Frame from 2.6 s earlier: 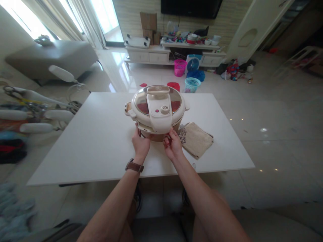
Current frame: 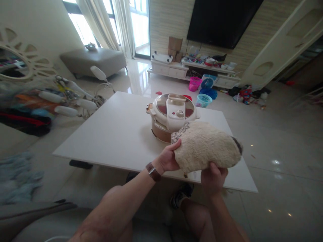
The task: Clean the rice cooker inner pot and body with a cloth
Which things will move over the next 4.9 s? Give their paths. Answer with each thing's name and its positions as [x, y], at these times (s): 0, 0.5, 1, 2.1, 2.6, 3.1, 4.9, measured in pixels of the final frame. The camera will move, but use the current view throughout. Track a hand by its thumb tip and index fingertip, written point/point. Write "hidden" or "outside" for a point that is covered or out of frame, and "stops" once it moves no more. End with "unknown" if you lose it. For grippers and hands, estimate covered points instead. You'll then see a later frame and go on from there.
beige patterned cloth: [206, 147] [115, 118] [141, 116] [167, 109] [153, 109] [150, 128] [141, 124]
left hand: [181, 138]/[192, 145] [118, 116]/[119, 112] [147, 115]/[147, 113] [167, 123]/[166, 112] [150, 119]/[148, 113] [157, 132]/[156, 128] [146, 126]/[147, 122]
right hand: [211, 161]/[212, 155] [193, 143]/[193, 141] [185, 136]/[185, 135] [183, 138]/[183, 136] [184, 136]/[184, 135] [184, 136]/[184, 134] [187, 132]/[185, 136]

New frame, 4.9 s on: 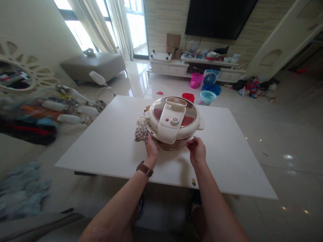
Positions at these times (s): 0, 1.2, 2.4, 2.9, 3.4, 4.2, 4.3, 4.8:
beige patterned cloth: [142, 130] [153, 143] [144, 137] [142, 131] [143, 131] [143, 133] [138, 129] [137, 118]
left hand: [147, 131]/[148, 127] [162, 144]/[164, 140] [152, 141]/[154, 137] [148, 133]/[153, 130] [150, 135]/[153, 130] [147, 135]/[151, 130] [142, 133]/[146, 126] [139, 126]/[142, 121]
right hand: [192, 136]/[191, 140] [198, 135]/[202, 128] [197, 135]/[201, 128] stops

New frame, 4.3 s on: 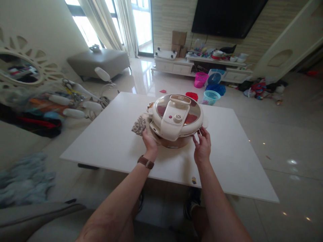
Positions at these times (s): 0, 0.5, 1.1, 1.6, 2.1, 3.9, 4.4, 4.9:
beige patterned cloth: [141, 125] [141, 115] [148, 107] [153, 112] [155, 113] [154, 141] [151, 139] [151, 130]
left hand: [144, 129]/[149, 123] [142, 122]/[146, 118] [155, 120]/[154, 115] [159, 126]/[161, 118] [161, 129]/[163, 121] [161, 143]/[161, 139] [153, 138]/[156, 136] unknown

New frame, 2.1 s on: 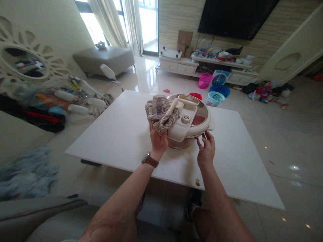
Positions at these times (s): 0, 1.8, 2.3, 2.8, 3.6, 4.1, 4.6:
beige patterned cloth: [163, 113] [159, 141] [155, 139] [157, 129] [162, 100] [204, 130] [255, 133]
left hand: [168, 130]/[169, 122] [166, 144]/[165, 139] [157, 138]/[161, 136] unknown
right hand: [203, 138]/[206, 132] [206, 138]/[205, 132] [207, 139]/[205, 132] [207, 139]/[205, 133] [209, 138]/[204, 139] [234, 143]/[207, 129] [230, 136]/[234, 132]

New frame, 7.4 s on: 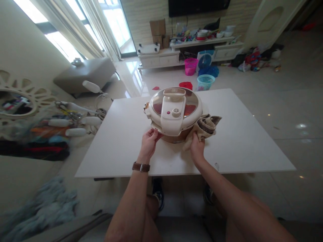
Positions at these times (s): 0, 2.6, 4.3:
left hand: [159, 128]/[158, 132] [170, 126]/[166, 130] [170, 125]/[166, 129]
right hand: [195, 131]/[193, 130] [204, 127]/[203, 126] [195, 127]/[193, 124]

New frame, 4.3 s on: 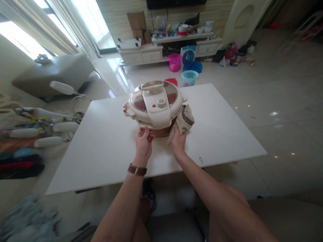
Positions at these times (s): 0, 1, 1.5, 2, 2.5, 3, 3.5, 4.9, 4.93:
beige patterned cloth: [183, 122] [187, 107] [181, 128] [182, 113] [183, 112] [185, 123] [175, 132] [190, 123] [190, 123]
left hand: [149, 125]/[147, 129] [149, 124]/[148, 130] [148, 124]/[149, 129] [144, 125]/[147, 129] [138, 133]/[140, 134] [146, 129]/[140, 120] [144, 129]/[144, 124] [154, 123]/[159, 129] [154, 122]/[160, 129]
right hand: [176, 125]/[174, 121] [172, 123]/[172, 119] [177, 129]/[177, 126] [170, 128]/[170, 121] [175, 123]/[175, 116] [182, 122]/[180, 119] [170, 133]/[168, 131] [190, 123]/[189, 120] [190, 123]/[189, 120]

